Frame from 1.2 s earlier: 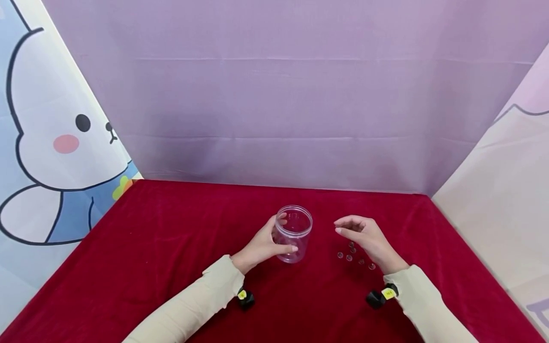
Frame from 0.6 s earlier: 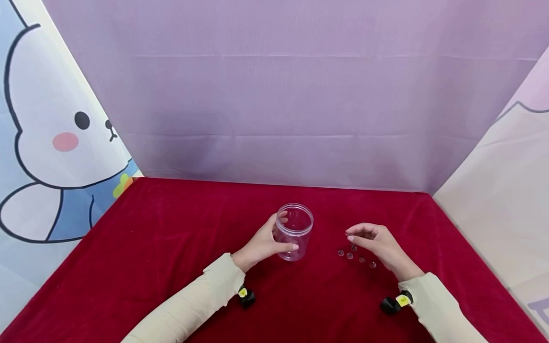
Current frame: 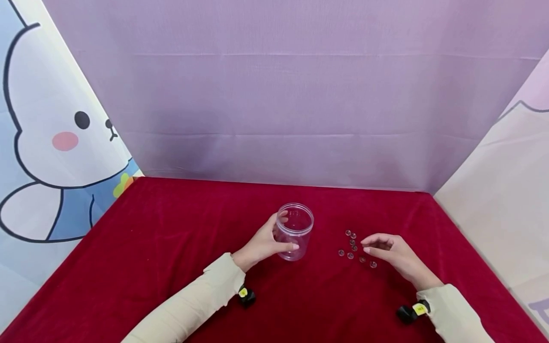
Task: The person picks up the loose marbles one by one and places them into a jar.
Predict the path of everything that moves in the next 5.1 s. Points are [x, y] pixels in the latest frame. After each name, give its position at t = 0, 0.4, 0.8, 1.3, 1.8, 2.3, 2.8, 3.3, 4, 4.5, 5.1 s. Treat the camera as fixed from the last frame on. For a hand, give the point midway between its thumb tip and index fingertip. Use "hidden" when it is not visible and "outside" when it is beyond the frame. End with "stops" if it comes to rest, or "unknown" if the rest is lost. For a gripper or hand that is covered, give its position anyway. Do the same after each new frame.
clear glass marble: [373, 265] [373, 265] [373, 265] [373, 264] [373, 263] [373, 263] [373, 263] [373, 263] [374, 262] [372, 253] [367, 242]
right hand: [362, 247] [367, 252] [372, 257] [374, 260] [372, 263] [372, 265] [372, 266] [372, 265] [372, 263] [370, 256] [364, 244]

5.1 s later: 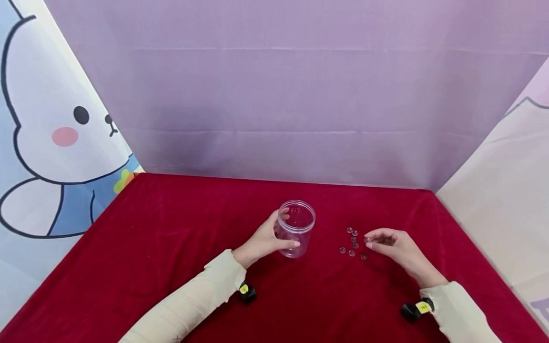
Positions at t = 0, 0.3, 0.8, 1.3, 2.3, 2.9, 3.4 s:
clear glass marble: [368, 240] [363, 237] [355, 233] [345, 224] [329, 213] [321, 211] [315, 210]
right hand: [366, 242] [360, 239] [354, 235] [343, 226] [326, 214] [318, 213] [312, 211]

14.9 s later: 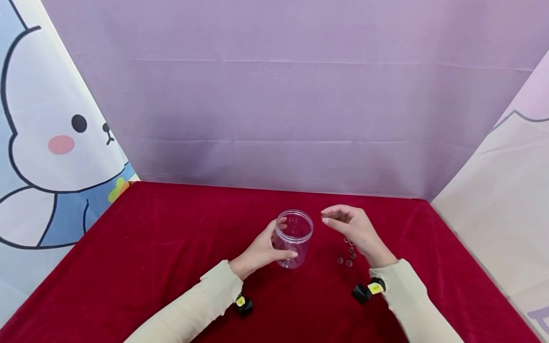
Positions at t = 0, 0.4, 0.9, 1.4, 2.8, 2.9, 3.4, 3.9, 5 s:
clear glass marble: [323, 216] [317, 215] [311, 215] [309, 216] [308, 216] [308, 216] [308, 216] hidden hidden
right hand: [321, 217] [314, 216] [307, 216] [306, 216] [305, 217] [305, 217] [305, 217] [305, 217] [318, 226]

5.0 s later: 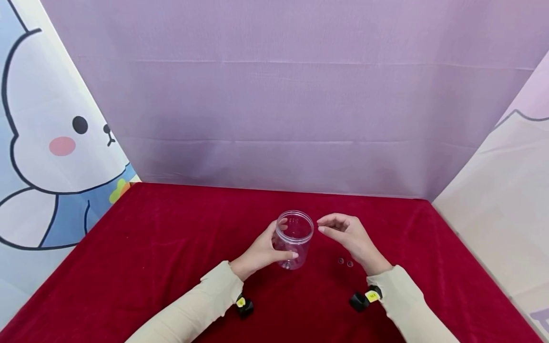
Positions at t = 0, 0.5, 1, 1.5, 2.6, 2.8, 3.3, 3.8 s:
right hand: [318, 226] [334, 231] [342, 233] [352, 240] [357, 247] [357, 249] [356, 251] [354, 254]

